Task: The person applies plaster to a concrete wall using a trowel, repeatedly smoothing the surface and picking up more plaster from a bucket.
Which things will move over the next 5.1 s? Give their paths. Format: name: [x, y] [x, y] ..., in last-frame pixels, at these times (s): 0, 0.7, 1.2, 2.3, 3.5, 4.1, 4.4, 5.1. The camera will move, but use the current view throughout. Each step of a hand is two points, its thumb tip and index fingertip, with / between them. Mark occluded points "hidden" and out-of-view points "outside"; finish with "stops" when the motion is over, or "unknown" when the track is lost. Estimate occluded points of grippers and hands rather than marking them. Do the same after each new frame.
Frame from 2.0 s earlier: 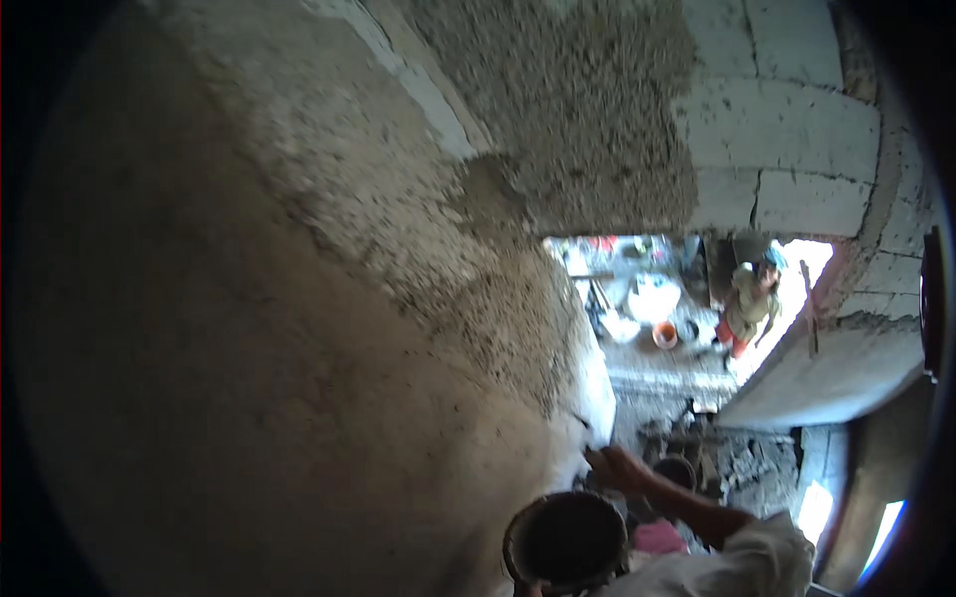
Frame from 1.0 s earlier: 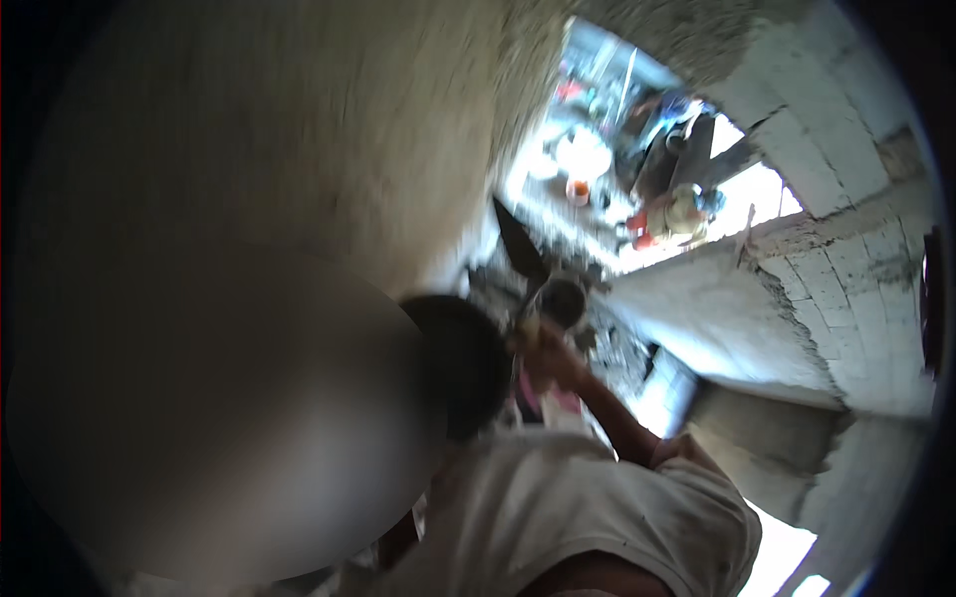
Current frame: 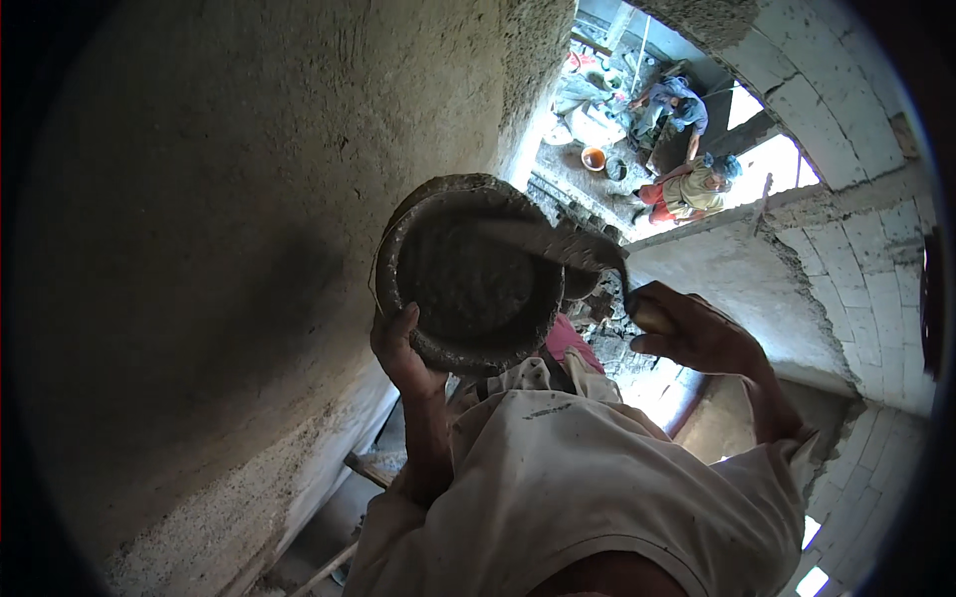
black plaster bucket: [469, 275] [478, 305] [513, 222] [532, 187] [529, 144] [522, 156] [546, 144] [547, 142]
pointed trowel with wooden handle: [575, 251] [515, 319] [624, 213] [598, 197] [709, 130] [606, 61] [609, 166] [679, 109]
left hand: [408, 310]/[406, 279] [427, 327]/[427, 309] [447, 229]/[451, 203] [468, 195]/[464, 177] [472, 139]/[469, 139] [471, 150]/[465, 149] [494, 140]/[488, 133] [491, 130]/[489, 125]
right hand: [630, 338]/[632, 309] [548, 343]/[553, 352] [662, 260]/[630, 273] [618, 234]/[614, 218] [680, 139]/[679, 143] [616, 102]/[606, 102] [631, 214]/[624, 204] [710, 164]/[693, 160]

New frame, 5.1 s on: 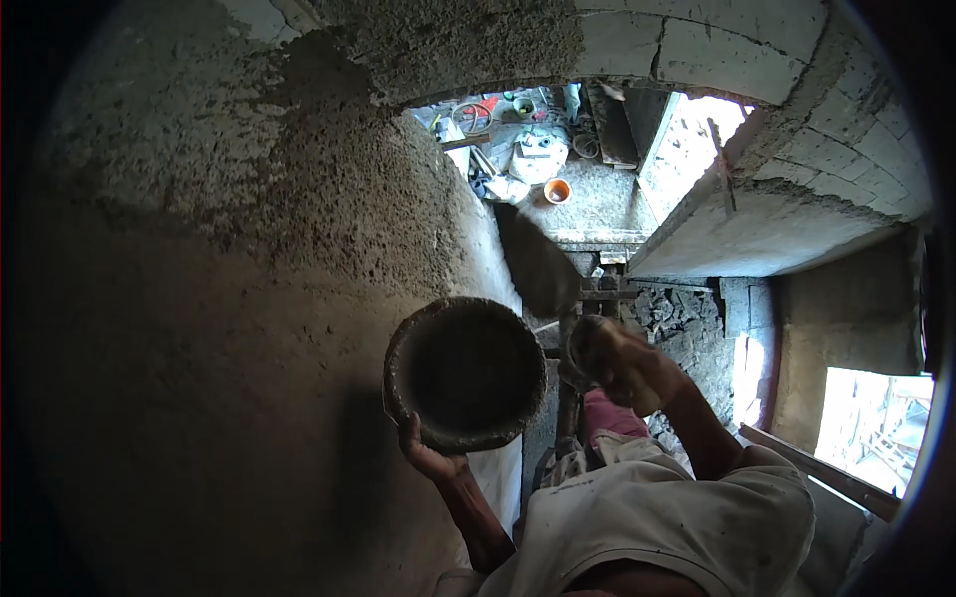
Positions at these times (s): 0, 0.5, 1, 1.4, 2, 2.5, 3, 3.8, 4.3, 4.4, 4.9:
black plaster bucket: [465, 375] [450, 398] [471, 410] [507, 463] [475, 467] [446, 451] [439, 455] [483, 509] [460, 465] [454, 454] [440, 432]
pointed trowel with wooden handle: [551, 284] [330, 126] [521, 381] [541, 452] [520, 492] outside [52, 384] [516, 498] [499, 489] [496, 482] hidden
left hand: [411, 416]/[410, 394] [401, 451]/[399, 427] [420, 457]/[417, 432] [456, 491]/[454, 463] [419, 502]/[421, 477] [400, 498]/[395, 470] [390, 500]/[386, 474] [439, 526]/[438, 505] [407, 495]/[407, 472] [402, 480]/[404, 457] [395, 475]/[389, 451]
right hand: [614, 336]/[595, 337] [342, 207]/[341, 190] [555, 418]/[548, 394] [556, 460]/[573, 464] [577, 492]/[559, 503] [545, 40]/[596, 30] [224, 520]/[151, 425] [534, 505]/[549, 509] [540, 494]/[533, 500] [559, 489]/[537, 494] outside

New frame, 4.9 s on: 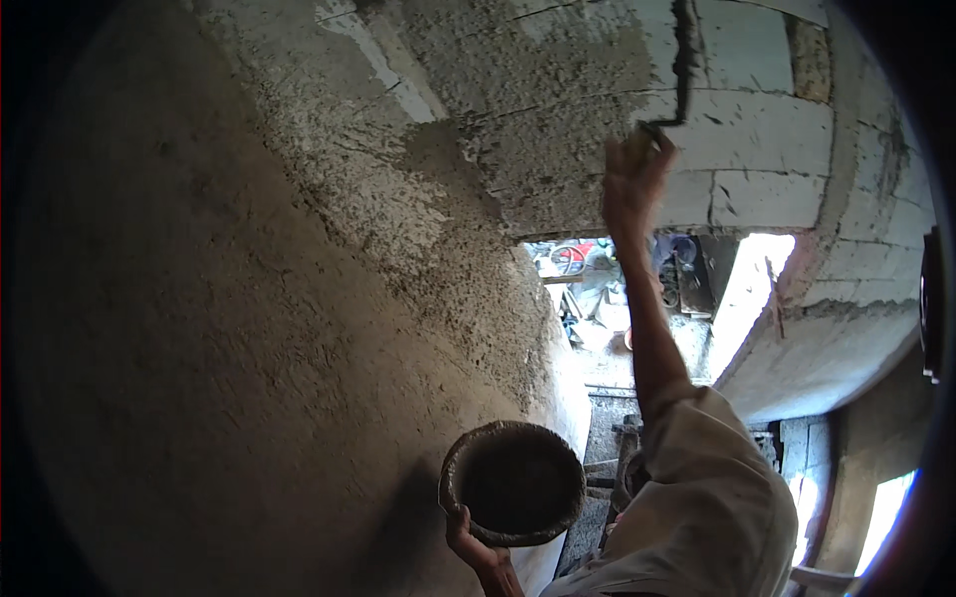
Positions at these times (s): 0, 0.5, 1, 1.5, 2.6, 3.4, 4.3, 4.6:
black plaster bucket: [511, 484] [518, 504] [526, 522] [532, 547] [519, 523] [531, 571] [527, 519] [510, 536]
pointed trowel with wooden handle: [683, 82] [309, 295] [565, 511] [556, 566] [355, 244] [564, 565] [698, 374] [748, 143]
left hand: [461, 507]/[461, 491] [464, 528]/[462, 510] [468, 544]/[470, 527] [472, 563]/[475, 548] [469, 543]/[471, 524] [493, 583]/[495, 571] [465, 542]/[470, 524] [456, 566]/[459, 546]
right hand: [610, 150]/[641, 137] [386, 428]/[369, 356] [589, 515]/[595, 503] [578, 564]/[581, 568] [399, 342]/[416, 300] [586, 576]/[585, 568] [709, 440]/[690, 430] [647, 190]/[684, 183]

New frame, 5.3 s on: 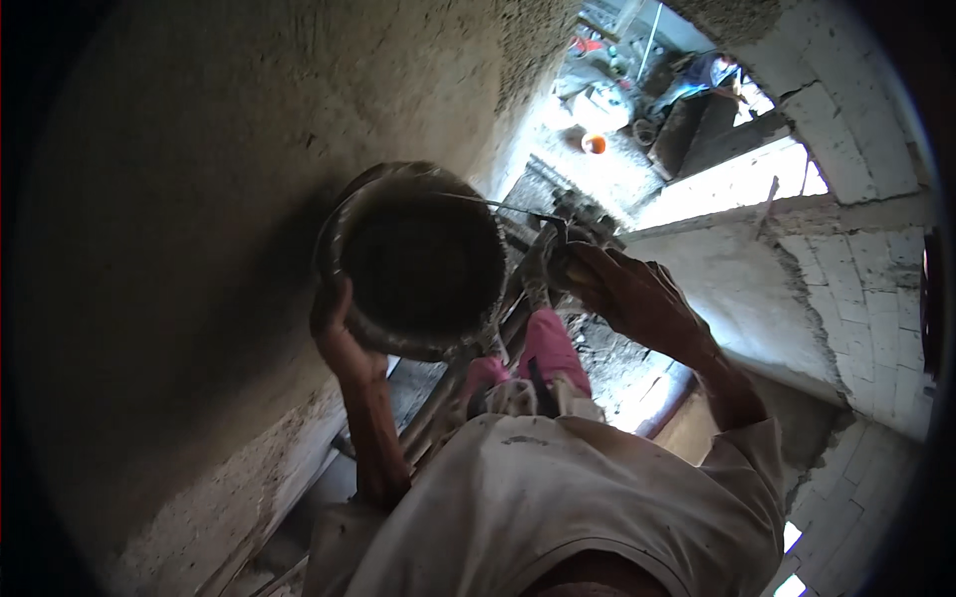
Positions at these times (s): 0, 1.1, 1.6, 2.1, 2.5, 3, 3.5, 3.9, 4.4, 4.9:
black plaster bucket: [412, 261] [473, 267] [494, 261] [466, 211] [425, 252] [382, 425] [428, 541] [464, 578] [469, 595] outside
pointed trowel with wooden handle: [530, 215] [532, 281] [509, 292] hidden hidden [204, 311] [351, 415] [323, 492] [302, 518] [298, 531]
left hand: [340, 285]/[343, 261] [409, 279]/[414, 255] [414, 267]/[421, 241] [375, 221]/[387, 198] [350, 280]/[353, 261] [383, 494]/[367, 475] [453, 574]/[442, 566] outside/[490, 596] outside outside
right hand: [582, 285]/[578, 242] [566, 295]/[565, 306] [566, 320]/[544, 321] [874, 200]/[852, 170] unknown

